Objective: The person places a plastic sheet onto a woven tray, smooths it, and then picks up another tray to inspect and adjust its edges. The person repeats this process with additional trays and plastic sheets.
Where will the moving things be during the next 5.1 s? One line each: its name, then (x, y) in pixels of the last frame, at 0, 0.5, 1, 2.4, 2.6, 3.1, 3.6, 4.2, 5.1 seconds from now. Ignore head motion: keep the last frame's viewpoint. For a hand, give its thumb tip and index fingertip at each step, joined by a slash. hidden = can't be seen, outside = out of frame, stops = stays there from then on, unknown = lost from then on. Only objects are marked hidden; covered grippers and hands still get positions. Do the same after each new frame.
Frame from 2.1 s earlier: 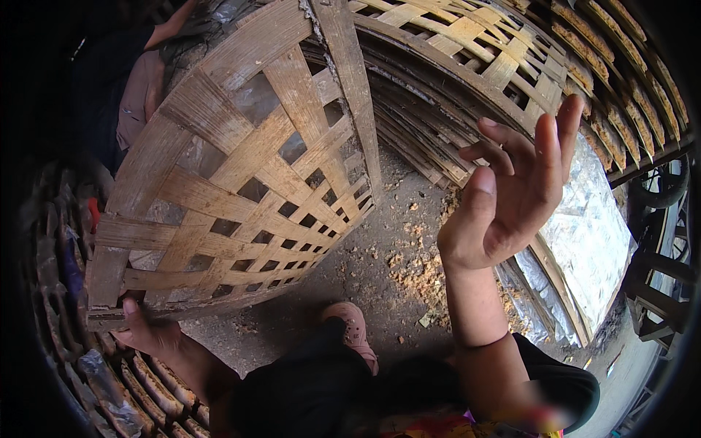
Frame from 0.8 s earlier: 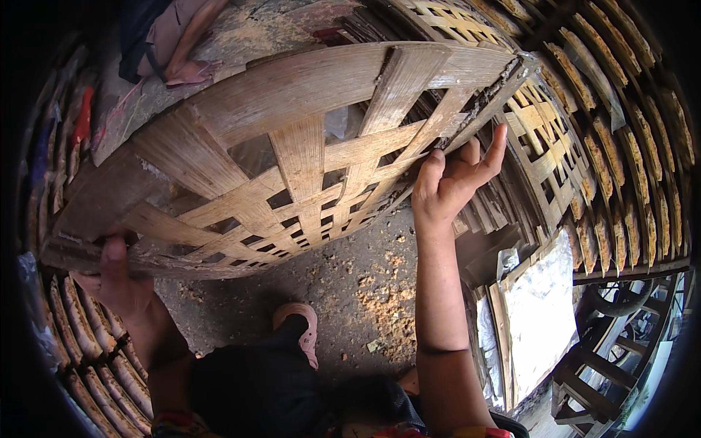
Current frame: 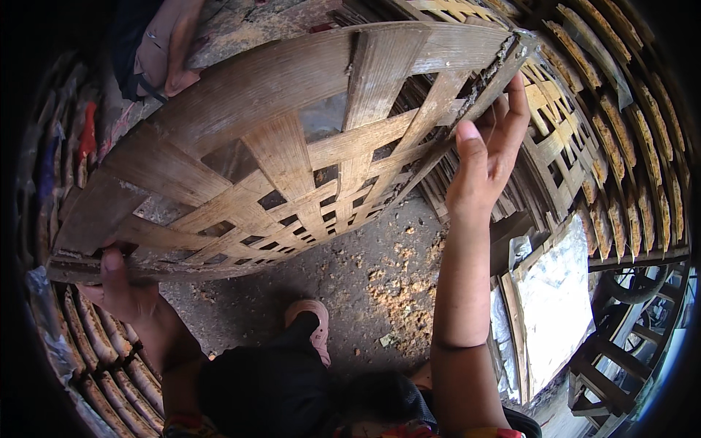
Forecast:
woven bamboo tray: (296, 181) (308, 196) (310, 205) (309, 214) (308, 225) (307, 230) (312, 225) (294, 205) (300, 174)
left hand: (109, 255)/(86, 223) (121, 267)/(89, 216) (126, 283)/(92, 223) (128, 261)/(95, 223) (131, 266)/(97, 230) (134, 275)/(108, 255) (142, 272)/(111, 227) (115, 252)/(93, 209) (100, 253)/(78, 217)
right hand: (457, 118)/(513, 72) (480, 132)/(552, 84) (501, 127)/(570, 111) (526, 121)/(548, 63) (546, 133)/(543, 78) (539, 127)/(551, 103) (496, 139)/(558, 60) (482, 106)/(551, 62) (420, 157)/(466, 130)

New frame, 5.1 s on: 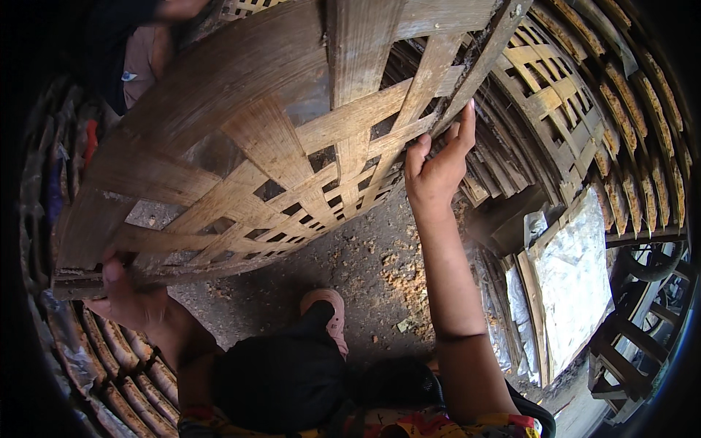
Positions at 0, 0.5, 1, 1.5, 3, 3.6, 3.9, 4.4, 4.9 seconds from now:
woven bamboo tray: (290, 164) (287, 160) (302, 166) (293, 164) (289, 186) (289, 176) (295, 181) (292, 181) (289, 177)
left hand: (107, 265)/(84, 234) (110, 262)/(86, 235) (147, 234)/(126, 206) (138, 233)/(117, 210) (61, 225)/(50, 205) (60, 245)/(54, 221) (50, 261)/(43, 234) (57, 244)/(48, 220) (55, 238)/(53, 213)
right hand: (420, 135)/(465, 102) (410, 151)/(452, 102) (409, 137)/(443, 98) (401, 138)/(419, 104) (387, 168)/(393, 134) (392, 163)/(413, 134) (394, 160)/(413, 142) (391, 162)/(396, 134) (391, 159)/(404, 126)

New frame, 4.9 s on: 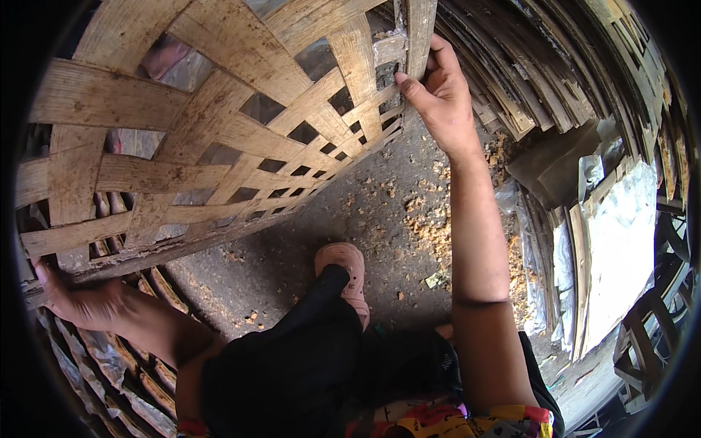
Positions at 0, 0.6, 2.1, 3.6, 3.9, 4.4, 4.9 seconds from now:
woven bamboo tray: (235, 126) (233, 133) (237, 162) (439, 39) hidden (615, 258) (587, 229)
left hand: (41, 272)/(38, 247) (44, 263)/(38, 246) (44, 225)/(39, 197) unknown
right hand: (394, 76)/(407, 33) (387, 89)/(401, 56) (309, 225)/(310, 222) (613, 271)/(564, 207) (677, 304)/(673, 281) (620, 341)/(613, 337) (620, 311)/(617, 313)

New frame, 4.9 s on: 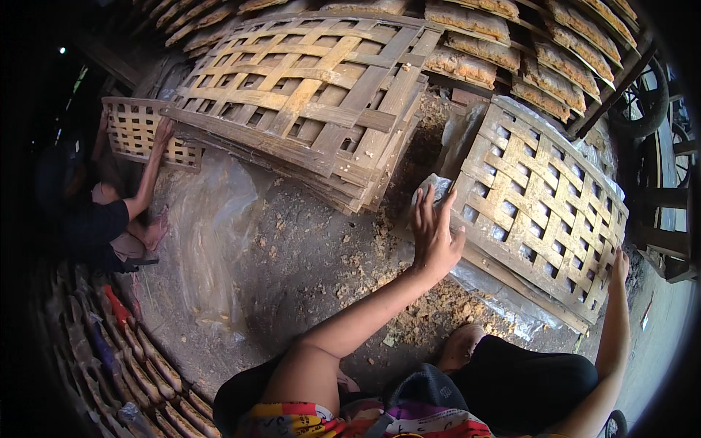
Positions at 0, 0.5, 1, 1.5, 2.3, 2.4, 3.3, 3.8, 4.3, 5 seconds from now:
woven bamboo tray: (301, 77) (301, 77) (227, 49) outside (254, 292) (259, 292) (317, 302) stops
translucent plastic sheet: (214, 230) (214, 230) (214, 230) (214, 230) (214, 230) (214, 230) (196, 280) (216, 280) (207, 255) (332, 210)
left hand: (456, 227)/(449, 190) (473, 294)/(497, 288) (286, 304)/(293, 301) (190, 276)/(168, 248) (280, 314)/(281, 305) (277, 312)/(276, 302) (156, 293)/(158, 289) (172, 315)/(154, 288) (104, 316)/(86, 274) (195, 185)/(211, 160)
right hand: (618, 242)/(619, 246) (381, 147)/(368, 116) (293, 59)/(289, 33) unknown

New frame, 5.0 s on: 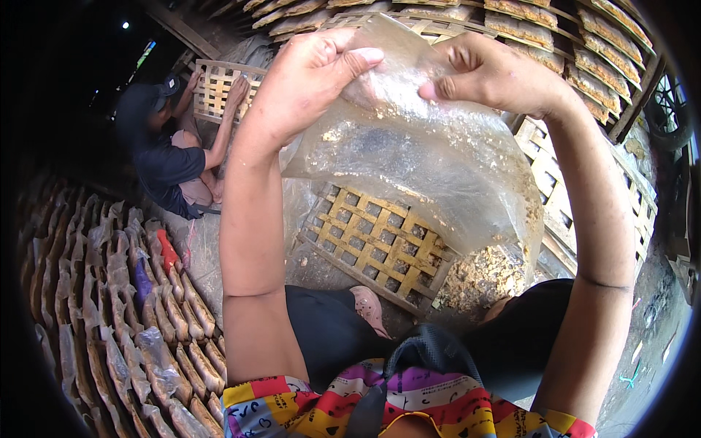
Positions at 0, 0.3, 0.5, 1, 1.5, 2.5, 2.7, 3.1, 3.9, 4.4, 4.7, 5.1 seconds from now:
translucent plastic sheet: (416, 153) (420, 158) (391, 154) (377, 166) (366, 164) (362, 160) (349, 147) (327, 139) (277, 168) (278, 175) (258, 186) (329, 201)
left hand: (383, 60)/(385, 58) (418, 55)/(413, 52) (382, 39)/(372, 36) (388, 57)/(377, 54) (382, 65)/(373, 63) (370, 56)/(356, 56) (333, 44)/(322, 49) (245, 28)/(247, 37) (158, 73)/(166, 65) (166, 89)/(181, 81) (124, 134)/(144, 140) (281, 141)/(251, 90)
right hand: (413, 89)/(423, 85) (404, 98)/(411, 69) (440, 132)/(452, 94) (402, 132)/(404, 113) (385, 125)/(394, 106) (355, 114)/(369, 112) (398, 140)/(405, 128) (426, 153)/(443, 134) (425, 197)/(434, 192) (380, 195)/(384, 144) (383, 153)/(386, 143) (384, 153)/(388, 142)

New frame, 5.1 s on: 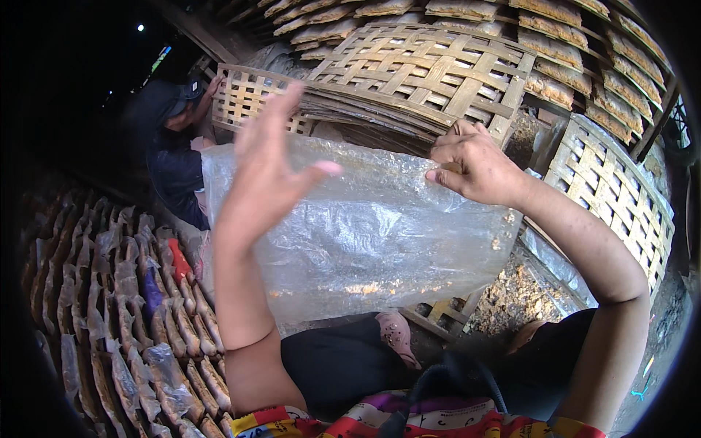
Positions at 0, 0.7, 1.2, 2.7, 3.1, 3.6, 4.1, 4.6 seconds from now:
translucent plastic sheet: (361, 230) (425, 246) (418, 244) (422, 224) (418, 221) (467, 243) (466, 230) (470, 226)
left hand: (315, 163)/(278, 97) (426, 211)/(420, 200) (435, 205)/(436, 201) (396, 180)/(392, 176) (399, 187)/(392, 168) (457, 200)/(443, 199) (483, 196)/(474, 181) (474, 160)/(468, 162)
right hand: (427, 179)/(430, 166) (478, 200)/(473, 192) (446, 223)/(446, 200) (519, 213)/(527, 193) (464, 225)/(456, 209) (479, 217)/(475, 189) (517, 202)/(504, 169) (509, 196)/(499, 161)

